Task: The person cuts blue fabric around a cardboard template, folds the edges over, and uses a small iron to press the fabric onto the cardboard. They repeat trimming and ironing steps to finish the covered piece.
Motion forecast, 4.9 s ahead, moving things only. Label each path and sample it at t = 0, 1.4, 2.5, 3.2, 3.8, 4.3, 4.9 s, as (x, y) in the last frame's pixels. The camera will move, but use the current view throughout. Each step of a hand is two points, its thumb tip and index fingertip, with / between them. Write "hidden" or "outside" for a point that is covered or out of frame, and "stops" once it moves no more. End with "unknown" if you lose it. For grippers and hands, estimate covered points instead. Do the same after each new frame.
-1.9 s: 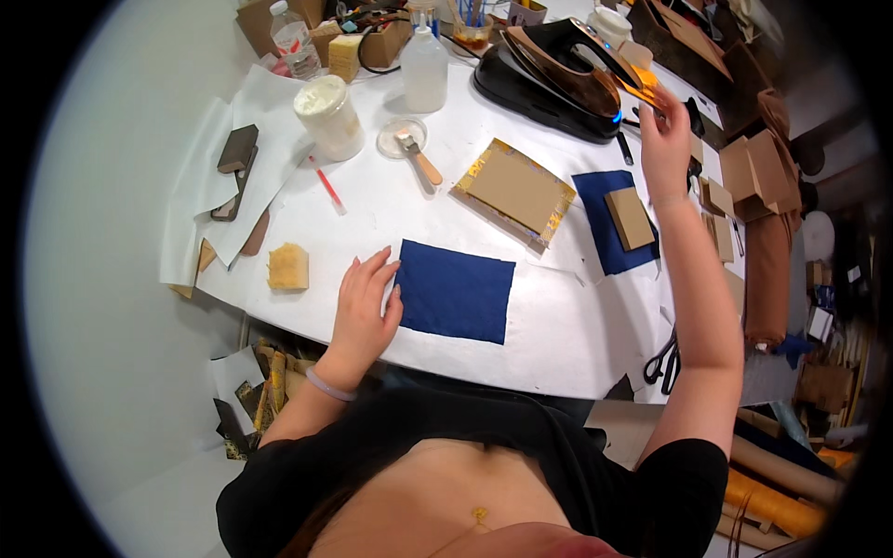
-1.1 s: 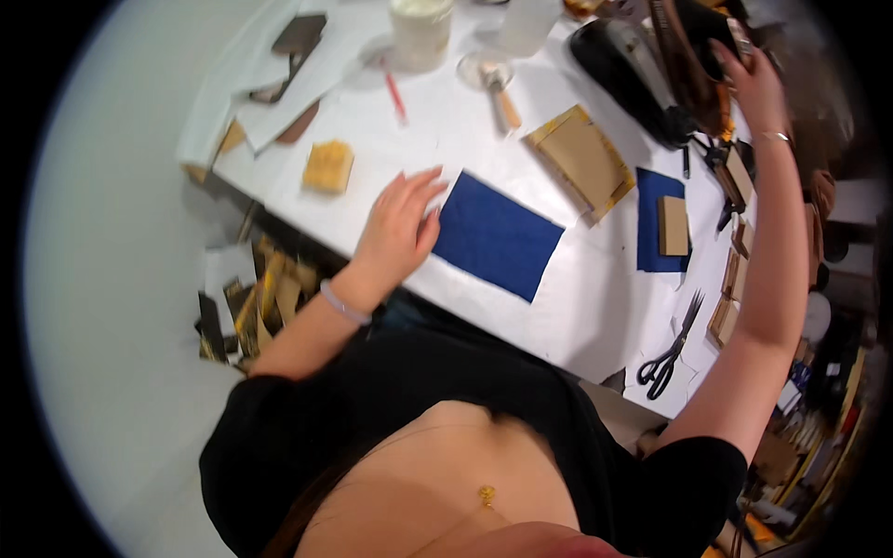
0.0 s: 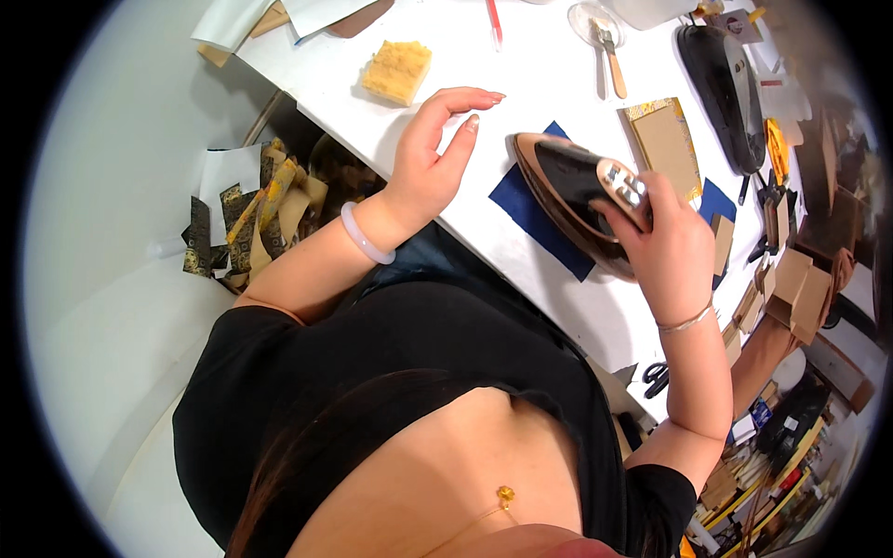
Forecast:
black and copper iron: (579, 193) (535, 214) (575, 167) (539, 222) (576, 218) (591, 209) (600, 244)
left hand: (470, 124)/(491, 106) (396, 111)/(415, 94) (409, 112)/(426, 95) stops
right hand: (606, 208)/(641, 197) (563, 241)/(594, 223) (596, 154)/(636, 157) (568, 239)/(599, 225) (602, 220)/(640, 219) (619, 211)/(657, 216) (625, 256)/(662, 269)

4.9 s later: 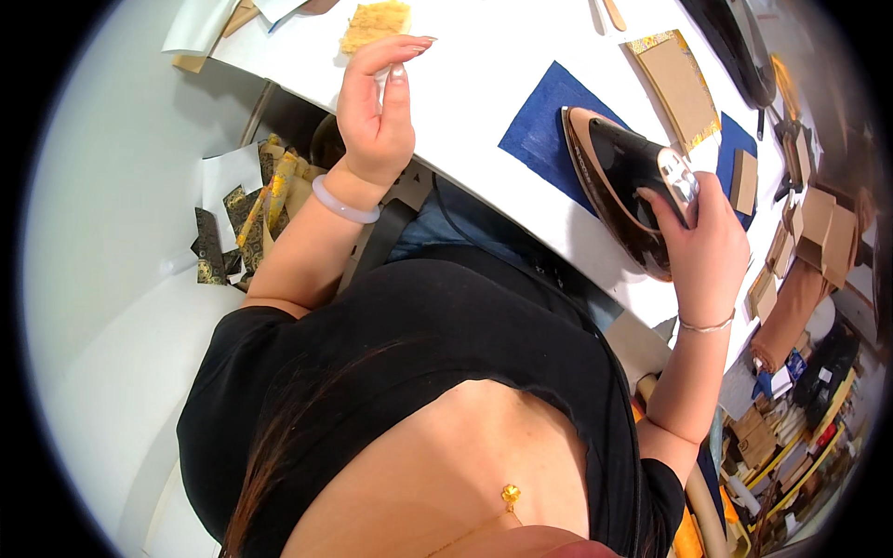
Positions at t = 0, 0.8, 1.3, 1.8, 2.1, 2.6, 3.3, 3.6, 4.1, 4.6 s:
black and copper iron: (627, 184) (567, 110) (553, 146) (601, 168) (634, 199) (646, 150) (638, 133) (603, 193) (791, 61) (761, 3)
left hand: (400, 70)/(414, 51) (402, 65)/(415, 47) (398, 69)/(416, 47) (399, 67)/(416, 45) (398, 71)/(418, 48) (398, 58)/(409, 37) (335, 64)/(353, 34) (298, 62)/(308, 31) (463, 103)/(478, 74) (465, 112)/(487, 93)
right hand: (655, 196)/(695, 208) (584, 92)/(628, 90) (573, 154)/(609, 140) (610, 166)/(650, 162) (643, 208)/(682, 205) (640, 106)/(681, 117) (622, 90)/(656, 89) (580, 176)/(623, 165) (810, 105)/(829, 97) (778, 13)/(792, 20)

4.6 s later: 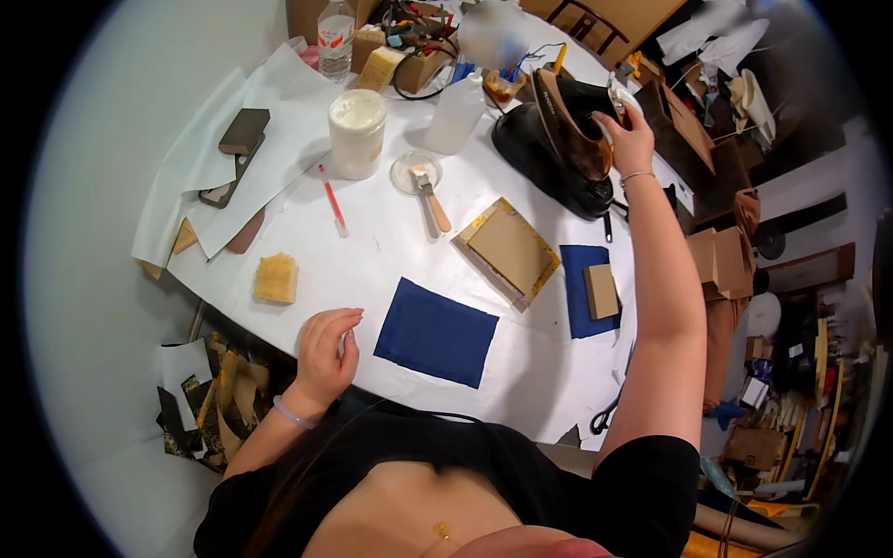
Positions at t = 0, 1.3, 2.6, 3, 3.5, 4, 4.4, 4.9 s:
black and copper iron: (573, 120) (601, 190) stops
blue fabric-covered cardboard panel: (435, 332) (435, 332) (445, 344) (449, 345) (454, 349) (510, 377) (495, 381) (454, 380)
black scissors: (607, 414) (607, 414) (607, 414) (607, 414) (607, 414) (607, 414) (607, 414) (623, 390)
left hand: (347, 333)/(356, 319) (402, 270)/(407, 261) (400, 270)/(390, 265) (405, 273)/(397, 269) (413, 299)/(417, 271) (424, 400)/(449, 415) (404, 367)/(419, 330) (406, 361)/(411, 353)
right hand: (595, 113)/(612, 108) (624, 508)/(645, 506) (613, 418)/(642, 406) (602, 404)/(622, 384) (591, 391)/(606, 361) (583, 355)/(521, 353) (519, 376)/(512, 359) (614, 402)/(627, 394)

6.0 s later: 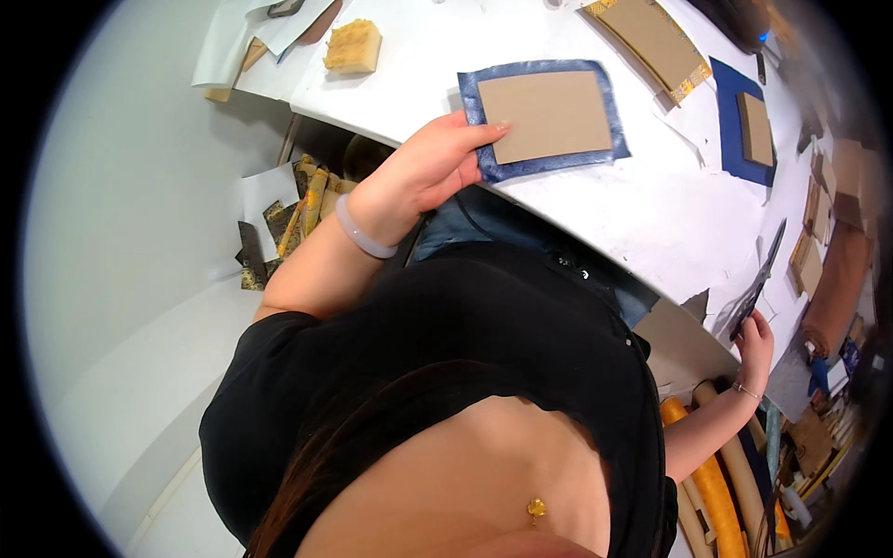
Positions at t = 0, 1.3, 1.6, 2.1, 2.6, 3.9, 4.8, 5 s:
blue fabric-covered cardboard panel: (544, 117) (686, 32) (684, 57) (686, 71) (679, 73) stops
black scissors: (759, 280) (680, 279) (675, 284) stops
left hand: (506, 123)/(521, 119) (637, 51)/(656, 64) (639, 55)/(660, 88) (637, 55)/(659, 85) (637, 53)/(649, 78) (656, 35)/(647, 65) (662, 34)/(651, 67) (640, 37)/(646, 68)
right hand: (748, 317)/(745, 309) (659, 376)/(678, 329) (661, 374)/(679, 336) (657, 370)/(676, 334) (651, 368)/(673, 334) (644, 367)/(669, 336) stops

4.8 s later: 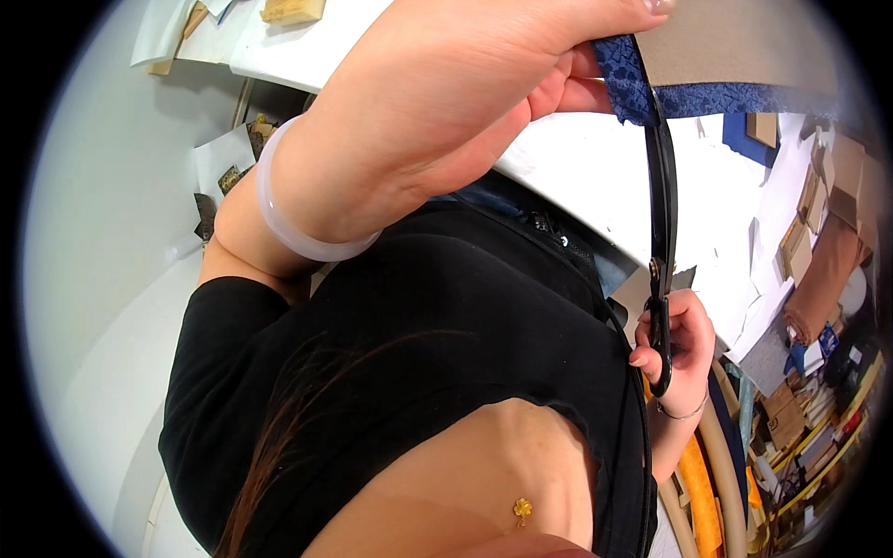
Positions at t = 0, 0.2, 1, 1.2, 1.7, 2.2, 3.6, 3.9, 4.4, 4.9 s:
blue fabric-covered cardboard panel: (719, 31) (718, 28) (720, 28) (712, 21) (588, 23) (590, 45) stops
left hand: outside/(668, 17) outside/(665, 16) outside/(674, 9) outside/(655, 7) (492, 42)/(517, 36) (484, 57)/(516, 46) (475, 47)/(505, 35) (477, 45)/(507, 34) (477, 43)/(504, 34) (472, 39)/(497, 32)

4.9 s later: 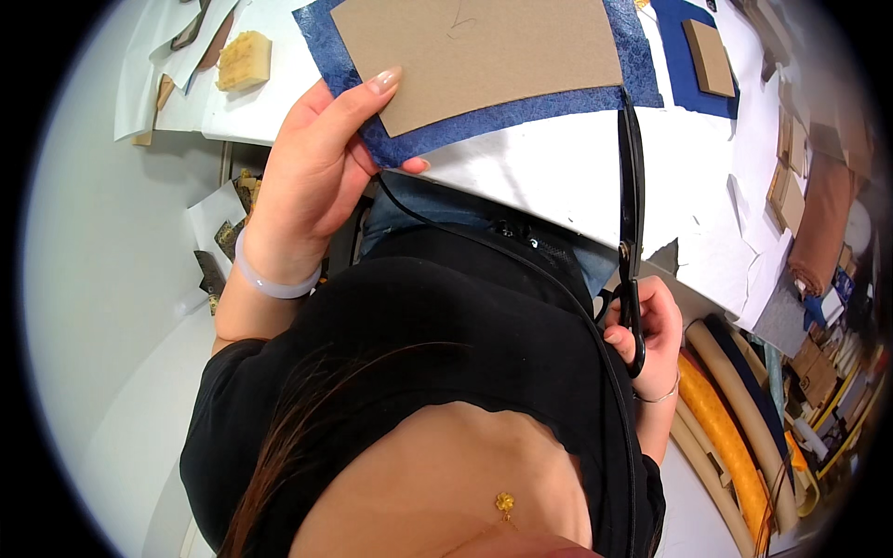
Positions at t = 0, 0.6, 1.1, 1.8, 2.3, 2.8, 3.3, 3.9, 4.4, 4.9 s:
blue fabric-covered cardboard panel: (483, 45) (481, 46) (483, 45) (434, 72) (542, 133) (643, 74) outside outside outside outside
black scissors: (629, 247) (628, 249) (629, 248) (685, 223) (731, 107) (752, 141) (682, 210) (613, 215) (615, 223) (613, 226)
left hand: (375, 75)/(406, 60) (375, 77)/(406, 59) (377, 77)/(409, 61) (384, 69)/(407, 67) (521, 73)/(523, 37) (603, 91)/(605, 99) outside outside/(528, 5) outside/(533, 20) outside/(527, 18)
right hand: (598, 335)/(624, 309) (600, 338)/(623, 308) (598, 335)/(622, 307) (660, 313)/(660, 279) (660, 159)/(669, 141) (701, 112)/(696, 104) (657, 284)/(652, 254) (593, 309)/(619, 273) (591, 309)/(623, 284) (590, 313)/(621, 287)

